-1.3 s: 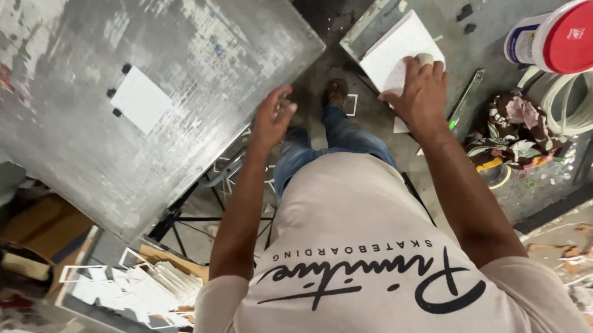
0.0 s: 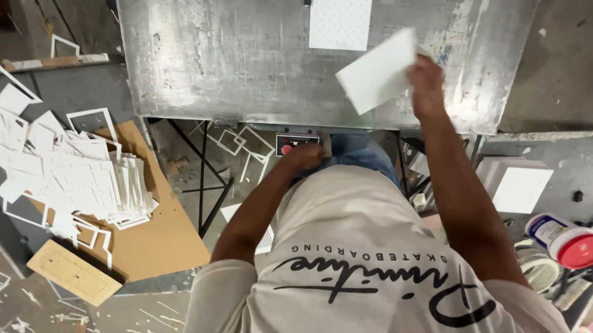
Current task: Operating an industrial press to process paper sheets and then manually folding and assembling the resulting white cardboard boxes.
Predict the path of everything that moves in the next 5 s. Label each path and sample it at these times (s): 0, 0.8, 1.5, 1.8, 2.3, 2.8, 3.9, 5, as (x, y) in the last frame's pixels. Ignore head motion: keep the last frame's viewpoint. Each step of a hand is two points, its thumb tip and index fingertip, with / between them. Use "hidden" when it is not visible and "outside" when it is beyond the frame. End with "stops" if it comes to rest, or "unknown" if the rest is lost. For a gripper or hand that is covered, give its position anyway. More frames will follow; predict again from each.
white paper sheet: (340, 22) (340, 22) hidden hidden hidden hidden (334, 113) (170, 193)
white paper sheet: (375, 71) (332, 68) (363, 74) (375, 116) (381, 127) (520, 66) (358, 22) hidden
left hand: (322, 158)/(323, 158) (319, 165)/(300, 147) (345, 136)/(339, 107) (356, 126)/(360, 121) (351, 148)/(351, 137) (349, 133)/(352, 115) (324, 129)/(338, 109) (192, 169)/(164, 167)
right hand: (410, 71)/(400, 67) (353, 51)/(357, 49) (398, 68)/(386, 58) (404, 127)/(397, 116) (405, 140)/(397, 130) (525, 108)/(530, 88) (371, 50)/(360, 36) unknown

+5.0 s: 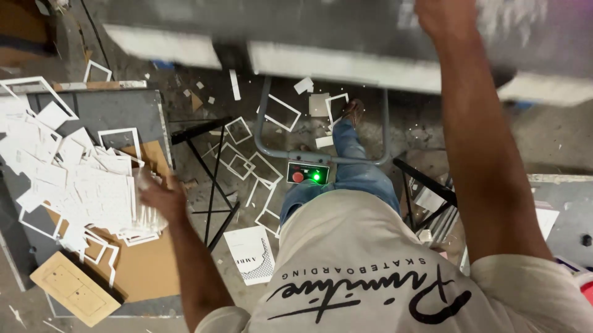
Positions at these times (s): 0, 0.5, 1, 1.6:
white paper sheet: (546, 220) (546, 220) (541, 235) outside
left hand: (175, 170)/(145, 166) (284, 184)/(281, 172) (282, 164)/(279, 154) (375, 95)/(387, 80)

